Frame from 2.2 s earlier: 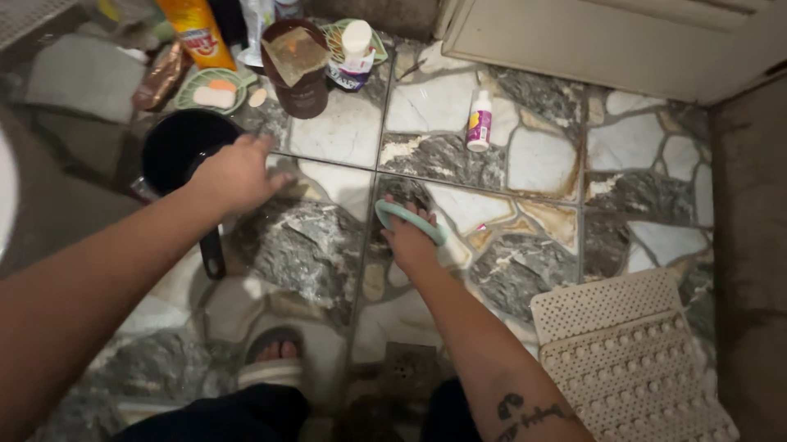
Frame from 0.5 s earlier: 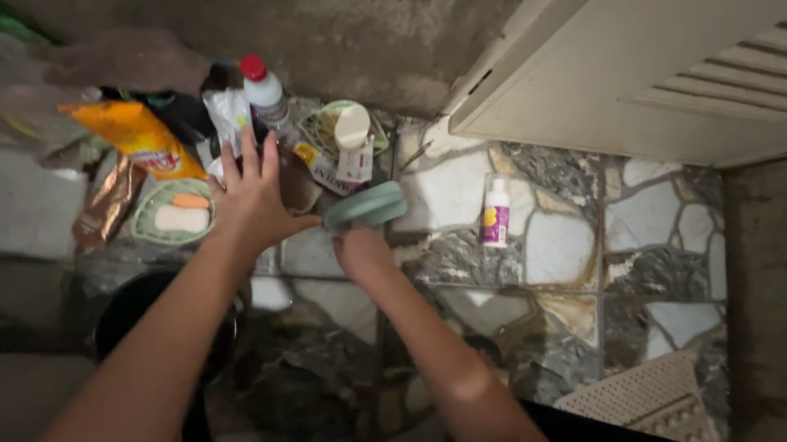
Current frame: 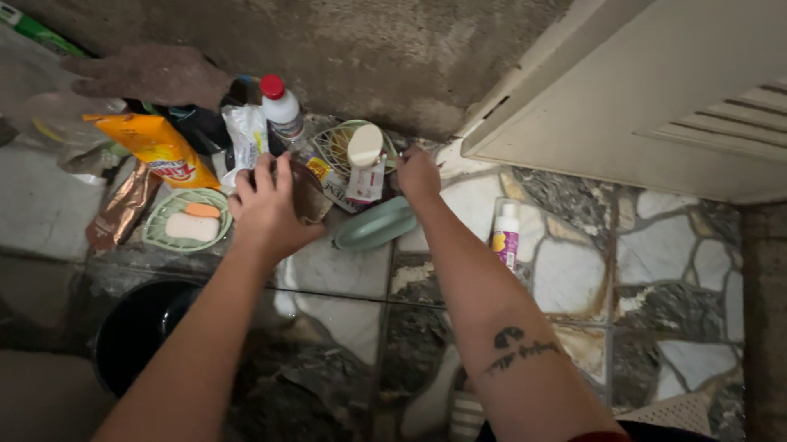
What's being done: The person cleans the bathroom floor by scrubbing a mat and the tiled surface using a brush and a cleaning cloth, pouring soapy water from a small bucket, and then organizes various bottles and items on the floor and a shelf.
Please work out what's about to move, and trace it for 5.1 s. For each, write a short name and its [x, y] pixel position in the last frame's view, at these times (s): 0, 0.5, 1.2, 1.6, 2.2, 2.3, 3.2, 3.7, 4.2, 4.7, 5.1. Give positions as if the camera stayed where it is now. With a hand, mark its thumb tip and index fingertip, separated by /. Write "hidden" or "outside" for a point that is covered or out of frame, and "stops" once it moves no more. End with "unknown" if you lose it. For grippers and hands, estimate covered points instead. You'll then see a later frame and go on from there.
stacked brown pots with scouring pad: [303, 194] [302, 193] [266, 202] [286, 209] stops
green leaf dish with round cream soap and packet: [360, 151] [358, 155] [427, 158] [407, 238] [424, 264] [431, 266] [381, 258] [74, 287] outside outside outside
black water dipper: [154, 338] [154, 338] [154, 338] [154, 338] [154, 338] [154, 338] [154, 338] [154, 338] [113, 375] outside outside
left hand: [318, 233]/[283, 152] [320, 233]/[284, 154] [357, 210]/[313, 148] [396, 235]/[397, 205] [425, 268]/[384, 210] [433, 275]/[396, 216] [395, 249]/[344, 195] [178, 227]/[136, 199] [128, 249]/[102, 239] [47, 287]/[46, 278] outside/[9, 287]
right hand: [397, 157]/[406, 153] [383, 169]/[399, 168] [451, 187]/[456, 179] [449, 254]/[460, 235] [433, 255]/[446, 230] [434, 257]/[447, 232] [404, 245]/[420, 212] [338, 225]/[340, 223] [212, 321]/[232, 298] [192, 301]/[196, 288] [219, 298]/[221, 286]

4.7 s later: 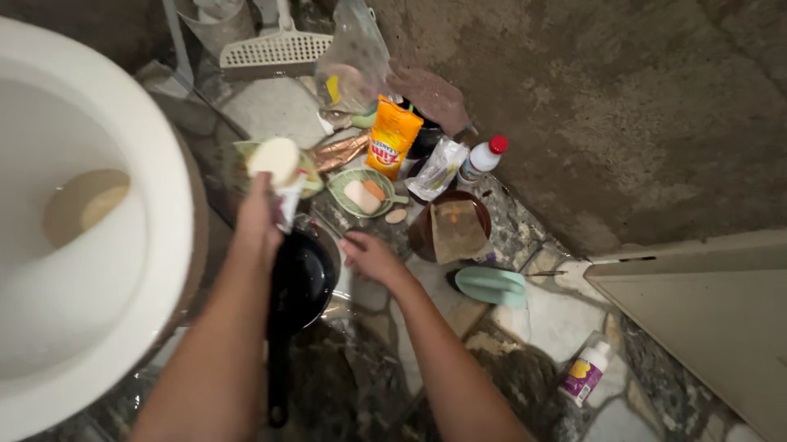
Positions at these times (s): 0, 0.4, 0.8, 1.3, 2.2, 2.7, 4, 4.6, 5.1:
mint green scrub brush: [489, 286] [489, 286] [489, 286] [489, 286] [489, 286] [479, 283] [370, 202] [371, 212] [371, 212]
stacked brown pots with scouring pad: [453, 228] [453, 228] [453, 228] [441, 222] [297, 181] [281, 190] stops
green leaf dish with round cream soap and packet: [274, 166] [250, 172] [240, 180] [233, 184] stops
white and silver plastic packet: [438, 168] [438, 168] [438, 168] [438, 168] [438, 168] [438, 168] [439, 165] [356, 142] [293, 127]
purple and white Pantene sachet: [478, 236] [478, 236] [478, 236] [478, 236] [478, 236] [478, 236] [478, 236] [478, 236] [463, 229]
left hand: [271, 176]/[267, 169] [232, 157]/[236, 159] [223, 153]/[216, 165] [336, 215]/[320, 204] [258, 182]/[276, 178] [261, 178]/[241, 165] [388, 219]/[391, 203] [384, 174]/[349, 145] [337, 127]/[289, 127]
right hand: [343, 246]/[343, 239] [356, 256]/[358, 249] [417, 232]/[417, 222] [473, 217]/[464, 213] [329, 185]/[334, 173] [460, 271]/[467, 260] [427, 185]/[424, 174] [397, 193]/[389, 180] [458, 237]/[484, 224]

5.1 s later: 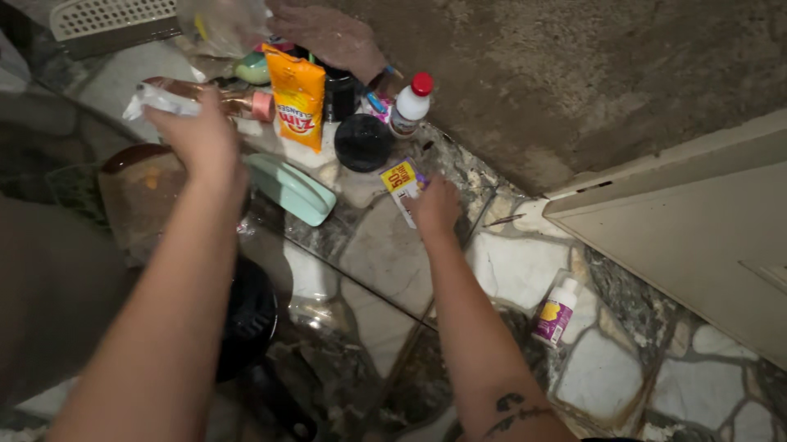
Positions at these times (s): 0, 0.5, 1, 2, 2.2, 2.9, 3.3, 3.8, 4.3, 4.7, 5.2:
white and silver plastic packet: [162, 103] [183, 116] stops
purple and white Pantene sachet: [406, 190] [396, 198] [329, 159] [277, 36] [326, 29] [313, 47] stops
white bottle with red cap: [409, 106] [409, 106] [409, 106] [409, 106] [409, 106] [410, 108] [372, 132] [77, 49] [97, 106] [83, 118] [83, 118]
round black jar: [363, 142] [363, 142] [363, 142] [330, 150] stops
left hand: [214, 94]/[155, 104] [302, 162]/[260, 148] [316, 172]/[303, 160] [252, 17]/[246, 8] [296, 14]/[297, 7] [273, 138]/[269, 123] [263, 206]/[267, 189] [225, 186]/[213, 160] [231, 202]/[220, 176] [247, 199]/[245, 178] [297, 224]/[288, 200]
right hand: [403, 200]/[429, 180] [404, 201]/[422, 177] [350, 171]/[348, 165] [332, 189]/[331, 164] [347, 173]/[348, 150] [410, 103]/[425, 81] [366, 118]/[377, 98] [31, 36]/[43, 1] [61, 107]/[73, 84] [279, 108]/[280, 98] [300, 206]/[306, 171]

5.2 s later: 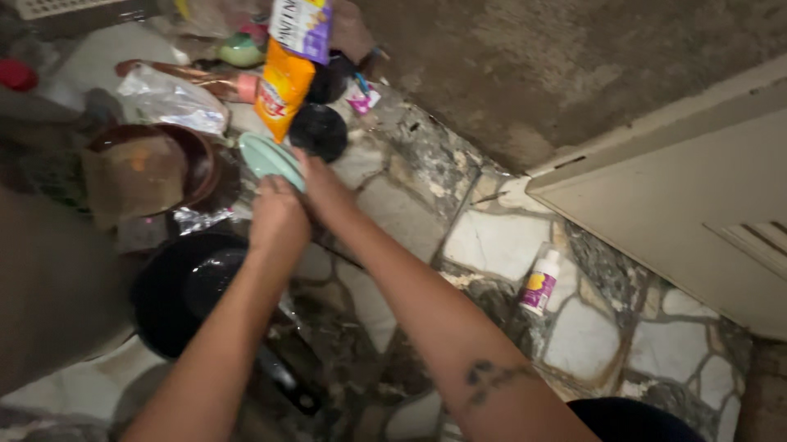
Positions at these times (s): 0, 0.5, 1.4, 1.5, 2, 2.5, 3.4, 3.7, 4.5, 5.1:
mint green scrub brush: [273, 165] [338, 178] [334, 243] [396, 204] [422, 156] [337, 163] [345, 144] [355, 143] [400, 159] [417, 164]
round black jar: [317, 133] [317, 133] [326, 127] [326, 126] [292, 144] [259, 155] [283, 179] stops
orange Zim cleanser pouch: [283, 90] [283, 90] [283, 90] [283, 90] [283, 90] [283, 90] [268, 116] [268, 115] [316, 216] [359, 219]
left hand: [291, 204]/[280, 181] [344, 186]/[337, 189] [344, 159]/[338, 143] [344, 160]/[349, 140] [322, 173]/[325, 156] [314, 146]/[314, 149] [297, 134]/[286, 110] [271, 126]/[272, 99] [326, 218]/[321, 205] [355, 203]/[364, 216]
right hand: [294, 187]/[297, 151] [351, 224]/[363, 178] [363, 257]/[383, 222] [395, 238]/[409, 212] [394, 196]/[416, 171] [350, 188]/[368, 164] [342, 180]/[356, 153] [352, 180]/[364, 146] [395, 194]/[413, 165] [409, 201]/[423, 163]

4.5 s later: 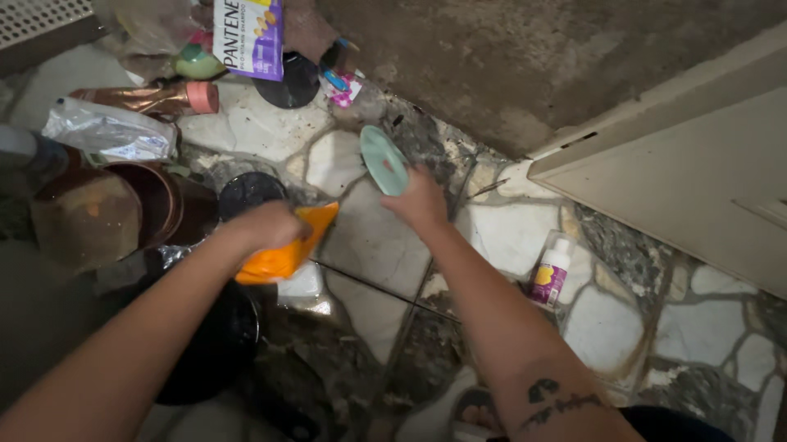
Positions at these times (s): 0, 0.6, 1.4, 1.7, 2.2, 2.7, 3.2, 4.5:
mint green scrub brush: [384, 160] [403, 164] [418, 160] [365, 185] [358, 164] [346, 164] [415, 136] [467, 300]
orange Zim cleanser pouch: [287, 244] [334, 256] [317, 268] [306, 231] [245, 149] [201, 68] [199, 64] [215, 93]
left hand: [306, 237]/[301, 221] [333, 220]/[347, 231] [319, 253]/[331, 225] [306, 233]/[312, 198] [272, 168]/[238, 127] [224, 91]/[166, 63] [226, 108]/[174, 58] [388, 207]/[407, 191]
right hand: [381, 200]/[397, 165] [396, 206]/[407, 163] [407, 200]/[429, 152] [385, 223]/[386, 182] [365, 202]/[381, 161] [357, 204]/[366, 161] [397, 178]/[418, 139] [453, 328]/[469, 308]

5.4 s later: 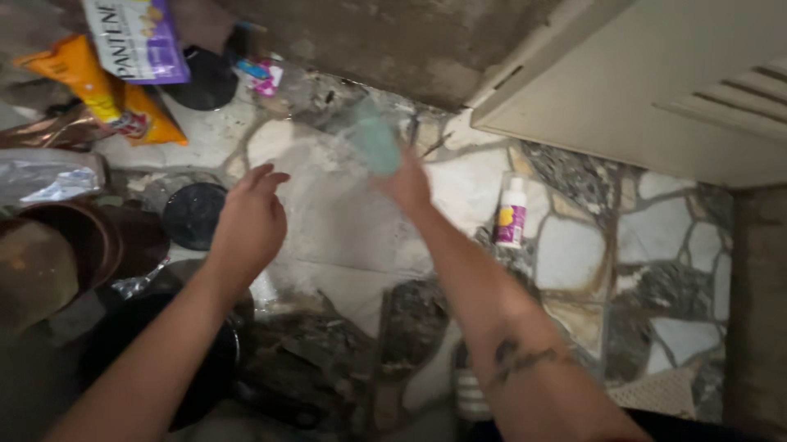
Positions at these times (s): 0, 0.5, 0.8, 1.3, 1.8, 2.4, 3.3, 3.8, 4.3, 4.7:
mint green scrub brush: [376, 140] [331, 141] [408, 132] [371, 251] [424, 315] [432, 249] [312, 287] [293, 318] [316, 302] [267, 363]
black water dipper: [157, 359] [157, 359] [157, 359] [157, 359] [157, 359] [157, 359] [157, 359] [157, 359] [151, 400] outside
left hand: [270, 197]/[284, 174] [244, 195]/[252, 171] [285, 189]/[294, 168] [361, 176]/[370, 159] [448, 235]/[451, 223] [349, 258]/[354, 241] [268, 340]/[247, 299] [251, 428]/outside [253, 419]/outside outside
right hand: [359, 194]/[372, 150] [345, 183]/[359, 139] [387, 193]/[397, 166] [400, 279]/[411, 249] [425, 353]/[443, 323] [425, 295]/[440, 260] [349, 300]/[332, 262] [338, 338]/[309, 301] [355, 310]/[338, 280] [324, 356]/[288, 333]

